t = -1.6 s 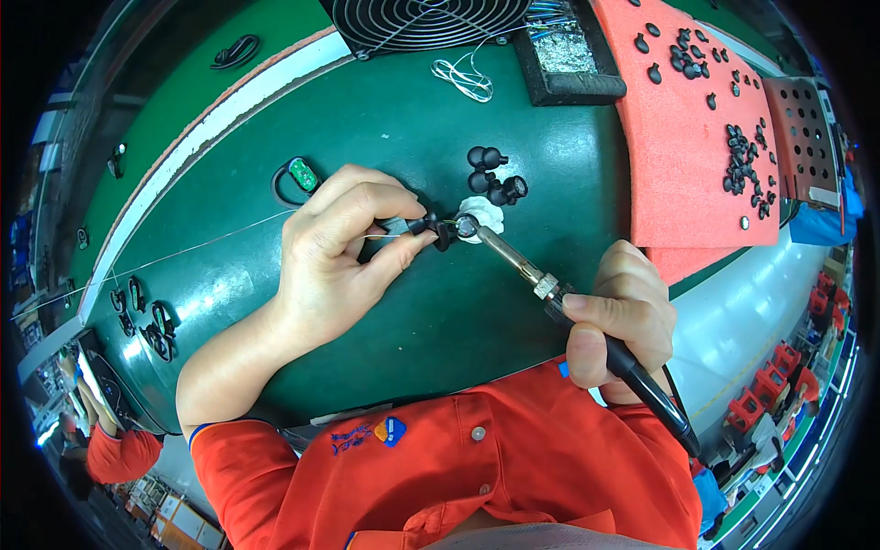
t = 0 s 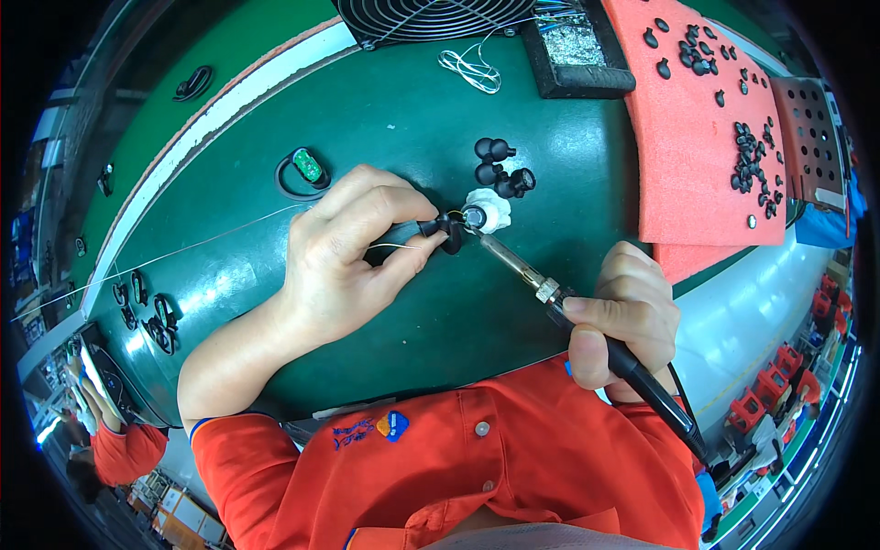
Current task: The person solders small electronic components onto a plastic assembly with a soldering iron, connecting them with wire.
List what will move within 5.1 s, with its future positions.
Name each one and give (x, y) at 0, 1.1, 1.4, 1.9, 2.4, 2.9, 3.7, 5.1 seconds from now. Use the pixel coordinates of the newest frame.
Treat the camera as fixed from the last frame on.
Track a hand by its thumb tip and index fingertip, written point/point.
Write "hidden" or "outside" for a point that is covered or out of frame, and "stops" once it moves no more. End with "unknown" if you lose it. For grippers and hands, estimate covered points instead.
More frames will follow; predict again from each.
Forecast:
soldering iron: (577, 319) (577, 178) (605, 170) (603, 183) (546, 183) (549, 172) (613, 212) hidden
thin solder wire: (261, 217) (193, 219) (108, 205) (103, 224) (140, 213) (243, 196) (255, 212) (255, 214)
black ear-hook earphone body: (433, 230) (273, 246) (119, 132) stops
black ear-hook earphone body: hidden (141, 130) (157, 121) (174, 112) (235, 121) (436, 210) (444, 215) (438, 217)
small round black speaker: (523, 180) (553, 185) (561, 186) (550, 197) (479, 218) stops
left hand: (427, 238)/(426, 216) (388, 202)/(386, 165) (192, 79)/(170, 50) (173, 127)/(171, 107) (229, 126)/(248, 79) (426, 230)/(432, 180) (435, 239)/(428, 198) (429, 241)/(417, 203)
right hand: (557, 320)/(568, 305) (556, 201)/(549, 186) (572, 197)/(571, 183) (564, 206)/(569, 198) (496, 222)/(508, 197) (492, 241)/(502, 193) (559, 244)/(572, 226) unknown

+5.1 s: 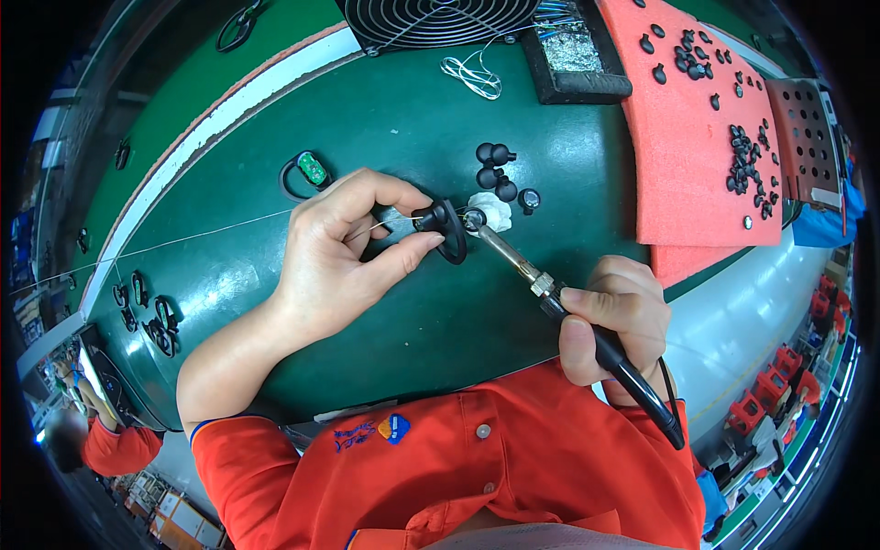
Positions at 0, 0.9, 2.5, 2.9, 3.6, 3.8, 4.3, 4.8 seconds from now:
soldering iron: hidden (578, 322) (610, 261) (552, 201) (585, 204) (595, 212) (539, 183) (531, 182)
thin solder wire: (256, 219) (259, 217) (260, 218) (259, 216) (112, 206) (117, 177) (123, 151) (228, 196)
black ear-hook earphone body: (435, 223) (433, 229) (435, 232) (425, 228) (187, 96) (176, 105) (147, 133) (115, 171)
black ear-hook earphone body: hidden hidden hidden hidden (241, 32) (241, 32) (237, 28) (408, 203)
small round black speaker: (528, 199) (528, 199) (528, 199) (521, 192) (539, 218) (542, 225) (476, 222) (475, 216)
left hand: (426, 246)/(415, 209) (419, 241)/(431, 206) (419, 239)/(432, 209) (418, 238)/(437, 194) (210, 98)/(203, 79) (222, 67)/(217, 45) (233, 37)/(249, 3) (402, 204)/(414, 161)

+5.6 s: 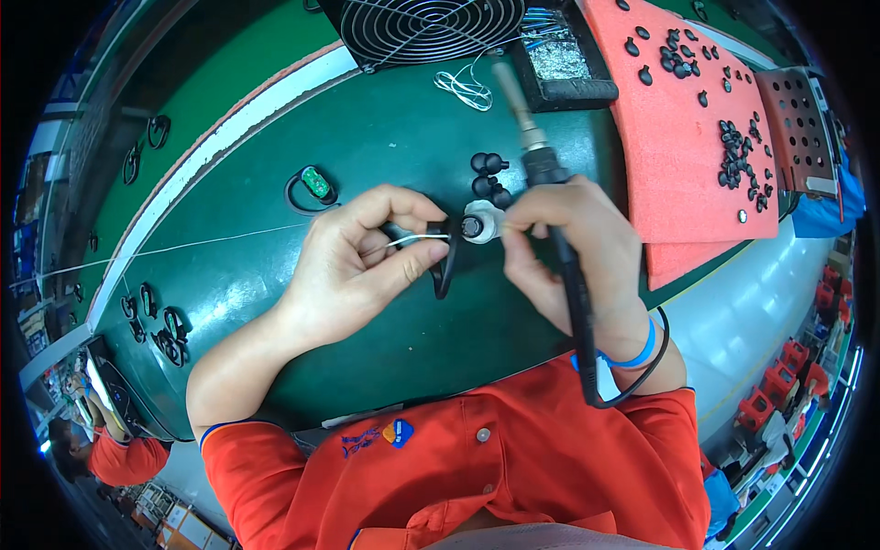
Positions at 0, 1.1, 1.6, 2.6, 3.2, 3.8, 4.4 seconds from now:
soldering iron: (551, 192) (565, 313) (566, 312) (575, 312) (572, 319) stops
right hand: (514, 237)/(518, 222) (551, 314)/(557, 299) (551, 311)/(557, 297) (558, 319)/(569, 301) (559, 323)/(563, 310) (559, 332)/(560, 306) (560, 333)/(563, 307)

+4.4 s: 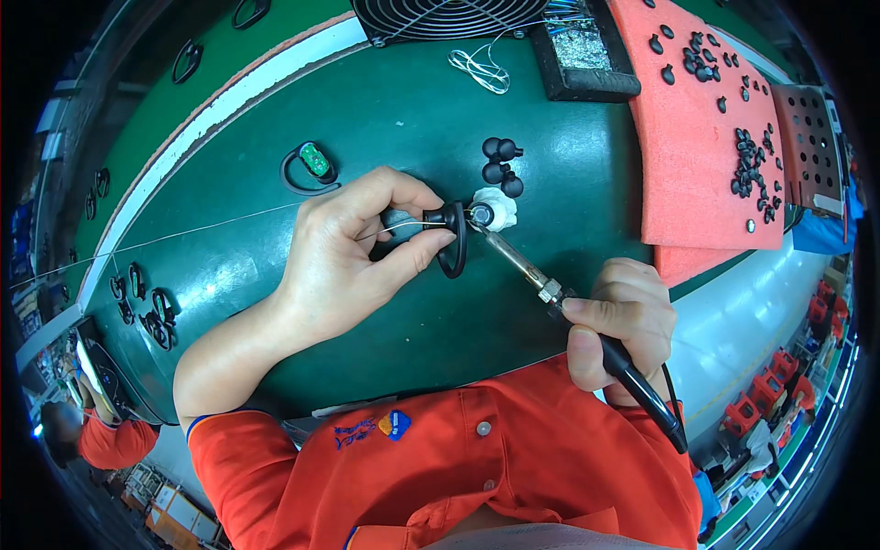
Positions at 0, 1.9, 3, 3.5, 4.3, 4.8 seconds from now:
soldering iron: (576, 318) (609, 202) (559, 167) (538, 182) (526, 191) (578, 231)
thin solder wire: (264, 210) hidden (225, 244) (215, 205) (264, 212) (261, 212)
black ear-hook earphone body: (443, 225) (144, 85) stops
black ear-hook earphone body: hidden (156, 87) (459, 176) (465, 238) (452, 249) (440, 217)
small round black speaker: (512, 187) (551, 219) hidden hidden (478, 212) (478, 212)
left hand: (438, 242)/(424, 212) (165, 88)/(145, 82) (430, 202)/(426, 199) (418, 230)/(418, 161) (449, 256)/(453, 227) (432, 239)/(422, 200)
right hand: (569, 331)/(573, 304) (560, 225)/(575, 214) (483, 223)/(524, 178) (507, 233)/(513, 208) (491, 249)/(501, 221) (542, 289)/(550, 237)

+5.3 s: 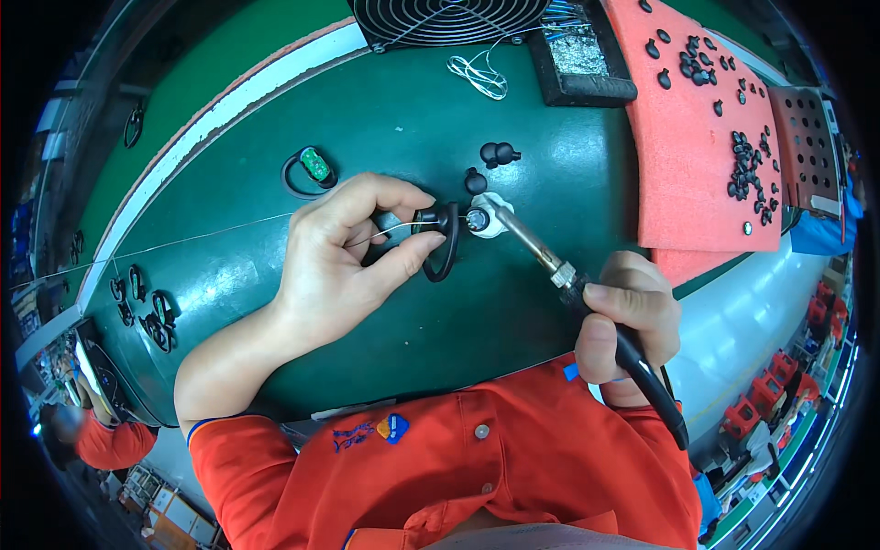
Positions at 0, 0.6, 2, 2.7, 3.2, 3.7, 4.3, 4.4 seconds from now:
soldering iron: (591, 307) (611, 297) (666, 113) (668, 153) (593, 316) (583, 312) stops
right hand: (569, 309)/(591, 291) (585, 297)/(611, 276) (642, 106)/(655, 87) (635, 153)/(662, 126) (578, 316)/(590, 297) (569, 311)/(580, 295) stops

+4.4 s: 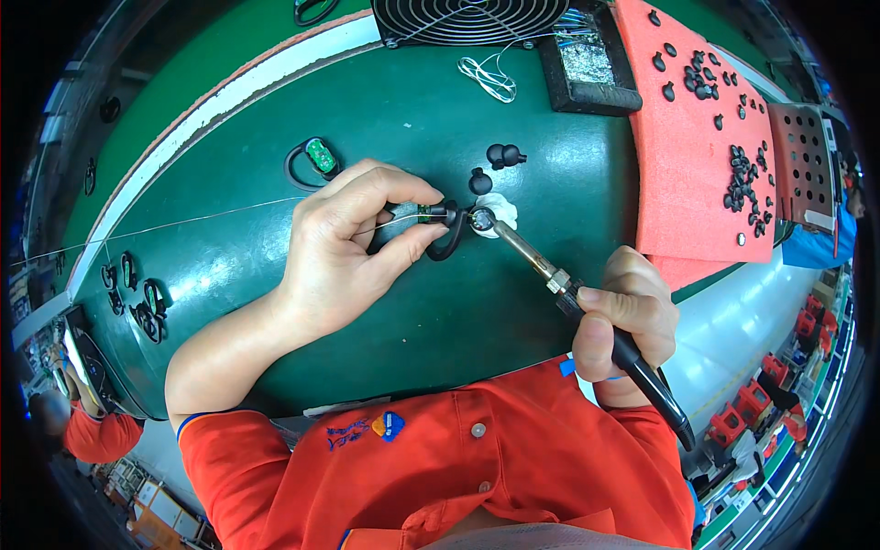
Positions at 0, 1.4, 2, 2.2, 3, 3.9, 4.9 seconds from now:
soldering iron: (586, 313) (579, 321) (587, 321) (608, 312) (559, 182) (601, 198) (548, 197)
thin solder wire: (263, 202) (265, 207) (262, 212) (264, 213) (144, 222) (90, 231) (231, 220)
black ear-hook earphone body: (440, 217) (446, 226) (457, 228) (458, 228) (261, 156) (108, 140) (108, 140)
black ear-hook earphone body: hidden hidden hidden hidden hidden (288, 71) (439, 237)
small round black speaker: (483, 219) (483, 219) (483, 219) (483, 219) (309, 128) hidden hidden
small round black speaker: hidden (514, 155) (514, 155) (514, 155) (522, 178) (557, 204) hidden
right hand: (570, 312)/(583, 297) (568, 316)/(579, 306) (577, 321)/(587, 309) (593, 351)/(614, 291) (549, 204)/(543, 187) (582, 210)/(578, 191) (482, 245)/(509, 210)

